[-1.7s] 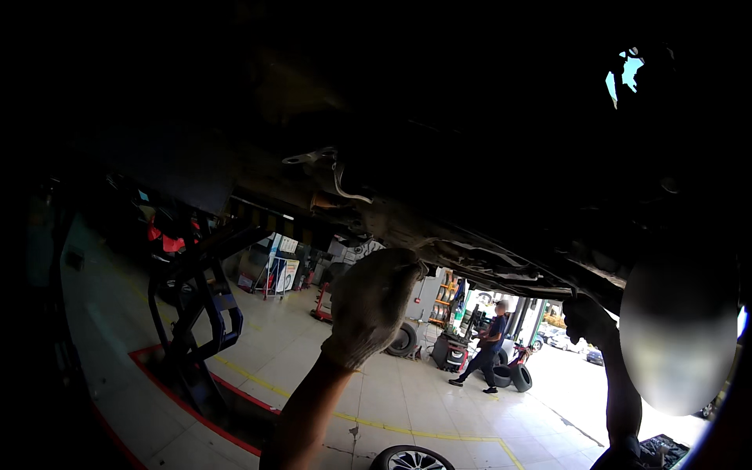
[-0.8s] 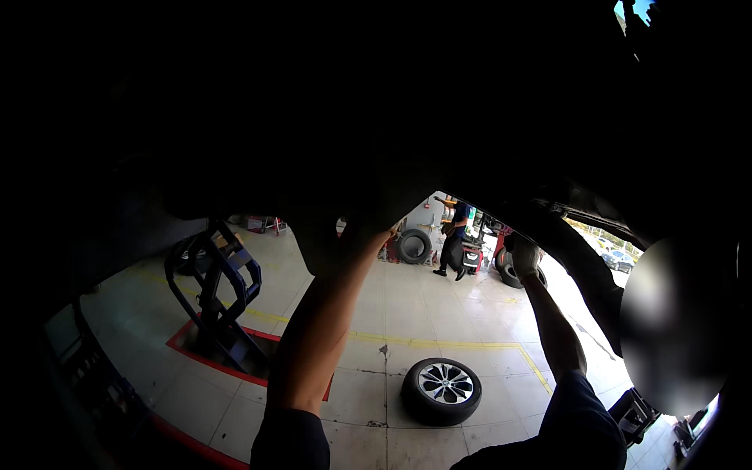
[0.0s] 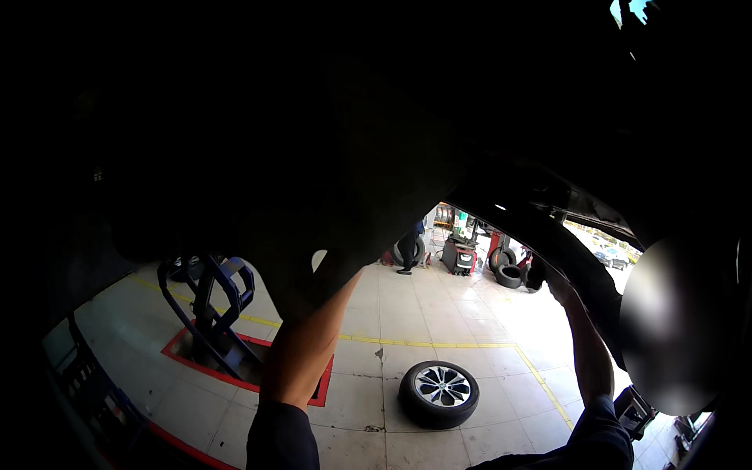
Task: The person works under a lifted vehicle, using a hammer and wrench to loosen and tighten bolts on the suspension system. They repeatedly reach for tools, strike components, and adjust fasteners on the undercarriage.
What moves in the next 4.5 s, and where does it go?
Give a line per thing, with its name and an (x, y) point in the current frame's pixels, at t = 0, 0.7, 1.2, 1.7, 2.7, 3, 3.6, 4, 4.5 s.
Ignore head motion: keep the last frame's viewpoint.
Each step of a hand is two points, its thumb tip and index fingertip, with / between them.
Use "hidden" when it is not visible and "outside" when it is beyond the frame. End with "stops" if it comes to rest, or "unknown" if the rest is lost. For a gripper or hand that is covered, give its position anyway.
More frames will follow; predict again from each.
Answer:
ratchet wrench with black handle: hidden hidden (507, 245) (503, 235) (517, 215) (539, 228) (553, 248) (561, 235) (559, 230)
small chrome socket: hidden hidden hidden hidden hidden hidden (551, 213) (530, 197) (522, 189)
left hand: (407, 166)/(398, 157) (416, 168)/(407, 149) (420, 163)/(405, 134) (439, 221)/(427, 195) (553, 199)/(590, 193) (535, 192)/(579, 194) (571, 205)/(564, 197) (562, 204)/(559, 201) (565, 201)/(560, 200)
right hand: (526, 245)/(521, 250) (514, 223)/(509, 226) (527, 229)/(523, 240) (531, 215)/(524, 222) (520, 226)/(500, 233) (545, 235)/(527, 240) (557, 252)/(547, 271) (568, 248)/(570, 253) (565, 256)/(559, 248)

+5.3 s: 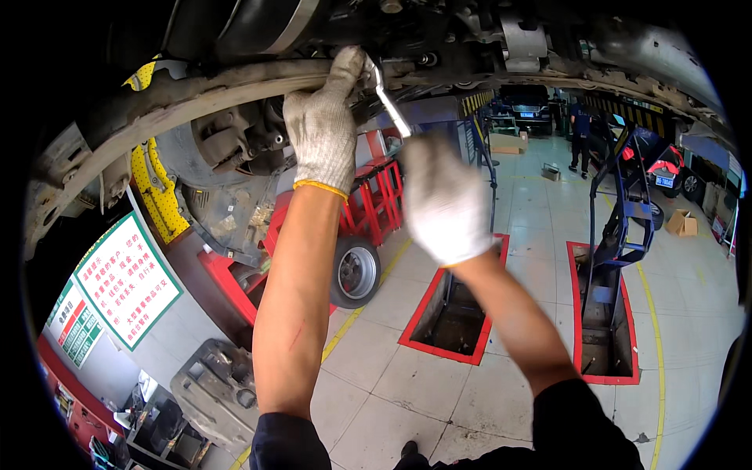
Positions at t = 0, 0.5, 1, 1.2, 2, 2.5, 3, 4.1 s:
ratchet wrench with black handle: (401, 126) (377, 132) (368, 127) (395, 132) (357, 106) (343, 128) (337, 131) (426, 115)
steel socket extension bar: (397, 60) (403, 54) (409, 52) (380, 72) (405, 59) (392, 64) (388, 63) (387, 68)
small chrome socket: (427, 59) (440, 55) (447, 53) (415, 71) (438, 57) (426, 62) (423, 62) (413, 65)
left hand: (352, 50)/(355, 66) (353, 46)/(350, 65) (349, 47)/(343, 66) (324, 68)/(325, 81) (360, 59)/(354, 76) (351, 59)/(350, 76) (345, 58)/(350, 81) (338, 58)/(335, 80)
right hand: (399, 135)/(405, 139) (383, 150)/(385, 140) (369, 159)/(376, 154) (410, 151)/(415, 154) (327, 145)/(347, 119) (331, 176)/(346, 157) (336, 183)/(351, 164) (453, 152)/(461, 143)

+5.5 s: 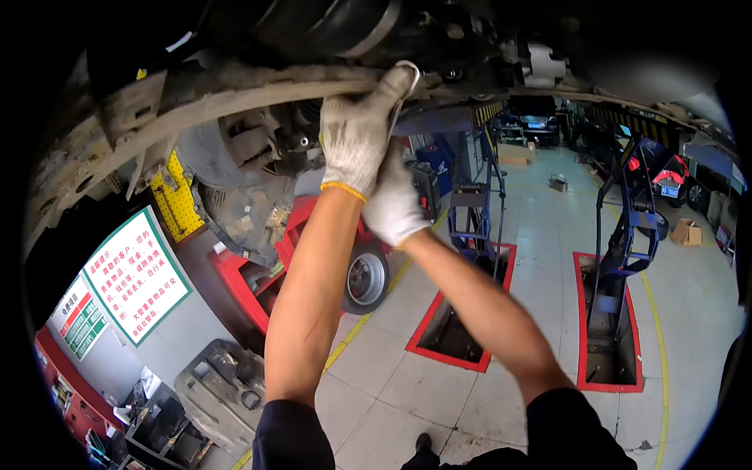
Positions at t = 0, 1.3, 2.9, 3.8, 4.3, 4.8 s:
ratchet wrench with black handle: (394, 121) (422, 146) outside hidden hidden hidden
left hand: (409, 66)/(395, 86) (394, 62)/(377, 88) unknown
right hand: (374, 160)/(394, 140) (407, 169)/(417, 160) outside unknown

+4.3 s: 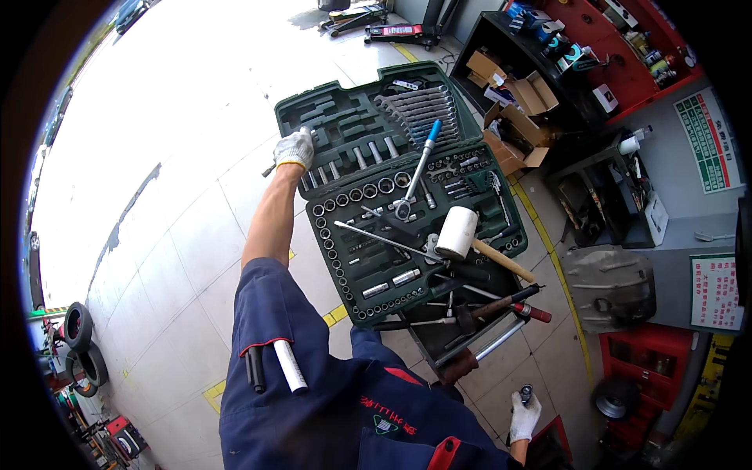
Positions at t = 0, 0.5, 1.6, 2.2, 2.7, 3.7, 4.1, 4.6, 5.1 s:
ratchet wrench with black handle: (525, 396) (542, 400) outside outside outside outside outside outside outside
steel socket extension bar: (271, 168) (521, 390) hidden outside outside outside outside outside outside
short chrome extension bar: (308, 129) hidden hidden outside outside outside outside outside outside
left hand: (316, 135)/(306, 136) (523, 404)/(519, 394) outside outside outside outside outside outside outside
right hand: (518, 395)/(519, 401) (533, 396)/(529, 385) outside outside outside outside outside outside outside

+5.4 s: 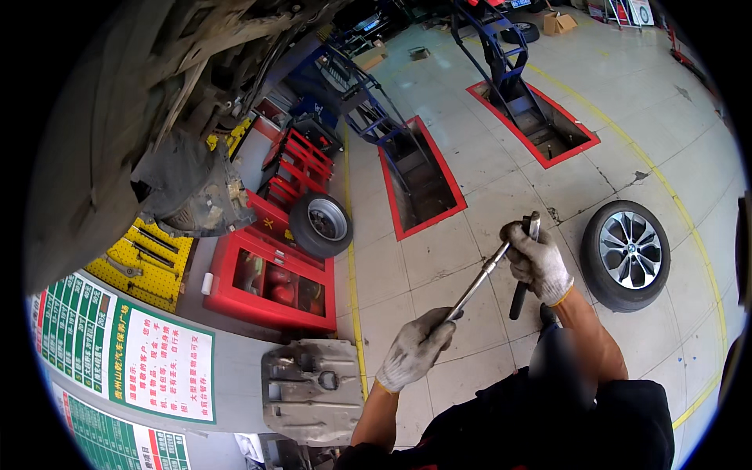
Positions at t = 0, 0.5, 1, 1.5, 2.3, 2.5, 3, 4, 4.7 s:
ratchet wrench with black handle: (526, 261) (462, 127) (481, 148) (495, 145) (492, 138) (490, 139) (446, 98) (274, 21) (307, 27)
steel socket extension bar: (465, 298) (260, 44) (269, 21) (267, 22) (267, 22) (268, 21) (269, 20) hidden (282, 11)
short chrome extension bar: (497, 257) (280, 25) (291, 9) (292, 8) (293, 6) (293, 7) (292, 8) hidden (298, 1)
small chrome socket: (512, 237) (291, 16) (306, 1) (305, 1) outside outside (305, 2) hidden outside
left hand: (455, 328)/(457, 314) (261, 38)/(243, 49) (281, 11)/(264, 22) (281, 10)/(262, 22) (278, 12)/(260, 22) (280, 11)/(264, 21) (284, 5)/(272, 19) (268, 22)/(275, 20) (251, 17)/(265, 20)
right hand: (514, 227)/(509, 238) (440, 107)/(432, 113) (460, 129)/(458, 139) (474, 129)/(471, 137) (471, 124)/(470, 132) (468, 126)/(464, 133) (435, 95)/(433, 101) (259, 27)/(269, 26) (309, 30)/(313, 36)

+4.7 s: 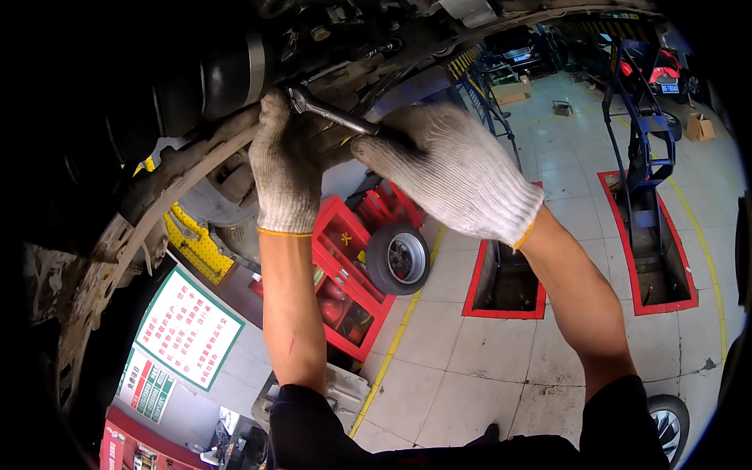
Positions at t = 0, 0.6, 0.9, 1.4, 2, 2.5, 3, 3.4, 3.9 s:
ratchet wrench with black handle: (370, 128) (350, 72) (343, 151) (378, 148) (378, 118) (389, 54) (410, 100) (341, 78) (376, 41)
steel socket extension bar: (317, 80) (319, 71) (319, 67) (324, 86) (316, 78) (328, 78) (339, 78) (354, 62) (386, 30)
short chrome extension bar: (358, 58) (360, 52) (361, 50) (358, 67) (348, 69) (350, 68) (352, 68) (376, 52) (405, 22)
small chrome socket: (390, 46) (393, 40) (394, 38) (383, 56) (373, 62) (370, 60) (367, 58) (396, 45) (424, 16)
left hand: (261, 86)/(312, 74) (253, 89)/(302, 85) (265, 82)/(299, 76) (260, 91)/(306, 87) (275, 85)/(309, 85) (282, 75)/(308, 79) (285, 88)/(308, 103) (300, 77)/(313, 104) (311, 62)/(321, 76)
right hand: (364, 149)/(384, 144) (356, 119)/(407, 119) (331, 166)/(343, 162) (365, 152)/(375, 137) (386, 149)/(389, 128) (425, 120)/(411, 98) (398, 141)/(410, 124) (304, 172)/(318, 146) (319, 163)/(333, 132)

